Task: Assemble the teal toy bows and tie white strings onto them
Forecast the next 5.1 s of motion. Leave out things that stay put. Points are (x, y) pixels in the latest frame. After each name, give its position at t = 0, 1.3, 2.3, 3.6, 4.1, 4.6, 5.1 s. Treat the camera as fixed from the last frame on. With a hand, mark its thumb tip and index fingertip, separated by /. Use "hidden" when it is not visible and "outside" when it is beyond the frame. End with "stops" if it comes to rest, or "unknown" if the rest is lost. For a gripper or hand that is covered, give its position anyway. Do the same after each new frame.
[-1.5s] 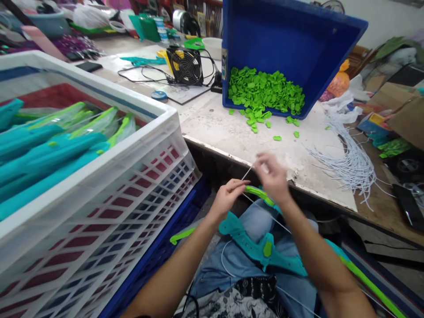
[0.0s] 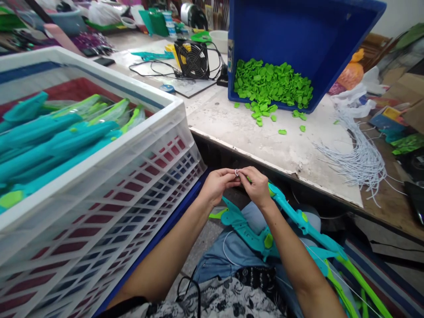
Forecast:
teal toy bow with green tips: (267, 242) (267, 242) (267, 284) (254, 289) (257, 292) (259, 285) (257, 286)
white bow string: (311, 252) (294, 261) (327, 309) stops
white bow string: (225, 251) (226, 251) (211, 299) (218, 277) (234, 260) (253, 286) (240, 275)
left hand: (239, 175)/(239, 173) (228, 237)/(225, 235) (200, 218)/(200, 220) (202, 197)/(204, 191) (216, 196)/(211, 192) (219, 184)/(221, 187) (212, 189)/(210, 190)
right hand: (240, 173)/(235, 174) (233, 194)/(229, 197) (223, 228)/(221, 213) (222, 212)/(219, 203) (220, 183)/(221, 188) (219, 192)/(218, 198) (215, 192)/(211, 197)

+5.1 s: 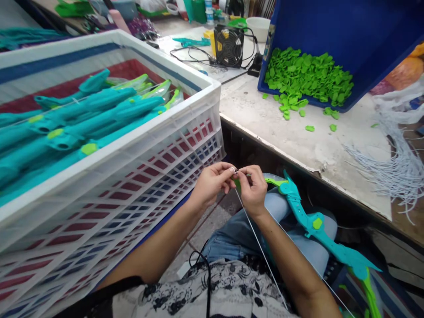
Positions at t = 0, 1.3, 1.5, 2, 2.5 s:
teal toy bow with green tips: (277, 256) (278, 264) (279, 264) (279, 262) (283, 269)
white bow string: (260, 245) (261, 246) (260, 247) (252, 245) (244, 247)
left hand: (240, 168)/(235, 170) (244, 182)/(244, 180) (244, 180)/(244, 183) (239, 186)/(241, 187) (257, 250)/(267, 248)
right hand: (241, 172)/(236, 176) (247, 177)/(245, 182) (247, 178)/(245, 183) (245, 180)/(242, 185) (304, 224)/(310, 213)

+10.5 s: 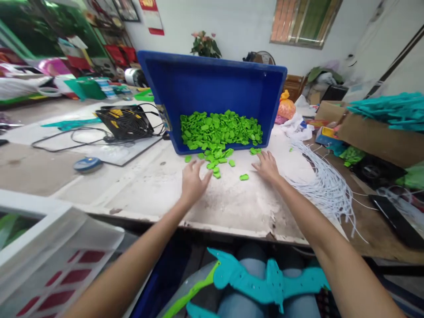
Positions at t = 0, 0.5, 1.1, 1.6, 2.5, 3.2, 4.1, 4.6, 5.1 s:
teal toy bow with green tips: (273, 284) (273, 284) (273, 284) (276, 277) (280, 284) (279, 277) (279, 269) (283, 275) (286, 280)
bunch of small green caps: (216, 162) (235, 172) (248, 188) stops
small green plastic cap: hidden hidden hidden (291, 217) (285, 288) (282, 284) hidden hidden hidden
small green plastic cap: hidden hidden hidden hidden hidden hidden (286, 213) (298, 225) (293, 294)
left hand: (213, 175)/(206, 165) (237, 170)/(235, 162) (239, 186)/(239, 183) (274, 302)/(278, 267) (292, 284)/(286, 278) (287, 280)/(281, 267) (282, 288)/(275, 273) (285, 281)/(284, 263) (291, 281)/(288, 278)
right hand: (253, 164)/(257, 154) (243, 172)/(241, 168) (253, 208)/(254, 210) (301, 221)/(300, 224) (288, 302)/(282, 293) (282, 297)/(276, 256) (288, 209)/(283, 204) (300, 228)/(296, 224) (296, 304)/(287, 295)

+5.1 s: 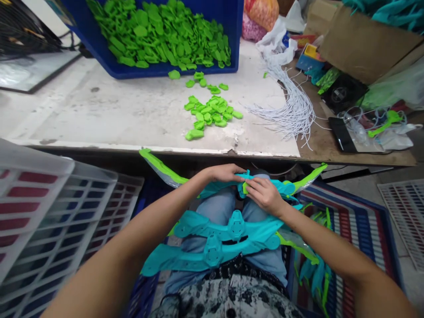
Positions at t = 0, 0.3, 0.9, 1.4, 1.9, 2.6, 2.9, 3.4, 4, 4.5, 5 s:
teal toy bow with green tips: (244, 185) (244, 184) (245, 185) (246, 185) (235, 182) (237, 185) stops
white bow string: hidden hidden hidden hidden (300, 144) (315, 143) (329, 164) (329, 163) (308, 163) (325, 166) (261, 200)
left hand: (245, 182)/(246, 183) (247, 189)/(245, 182) (247, 190)/(241, 181) (246, 194)/(245, 183) (239, 181)/(236, 166) (245, 186)/(240, 175) (254, 184)/(250, 174) (307, 203)/(308, 205) (318, 209)/(318, 211) (306, 204)/(300, 205) (171, 176)/(178, 191)
right hand: (248, 195)/(243, 192) (246, 193)/(246, 189) (243, 193)/(246, 175) (245, 196)/(247, 180) (303, 146)/(310, 149) (315, 158)/(314, 157) (332, 202)/(331, 200) (327, 206)/(323, 206) (325, 206)/(320, 206) (320, 211)/(324, 203) (322, 208)/(333, 197)

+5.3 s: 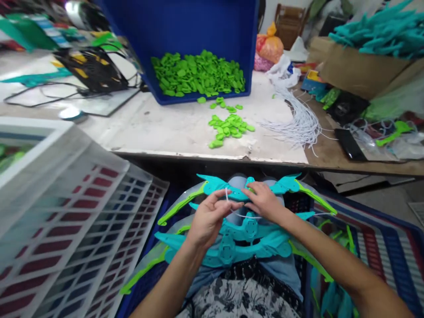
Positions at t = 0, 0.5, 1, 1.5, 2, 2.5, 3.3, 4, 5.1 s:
teal toy bow with green tips: (248, 190) (268, 188) (262, 186) (263, 187) (254, 189) (257, 193) (260, 195) stops
white bow string: (248, 217) (225, 203) (217, 192) (219, 193) (210, 200) (214, 200) (237, 211) (245, 210) (260, 215)
left hand: (233, 202)/(229, 194) (181, 182)/(185, 185) (173, 166)/(178, 170) (174, 162)/(174, 160) (166, 173)/(172, 172) (171, 180)/(175, 178) (150, 175)/(157, 175) (158, 174)/(164, 177) (165, 180)/(169, 182)
right hand: (246, 201)/(241, 191) (249, 189)/(235, 180) (250, 189)/(237, 180) unknown

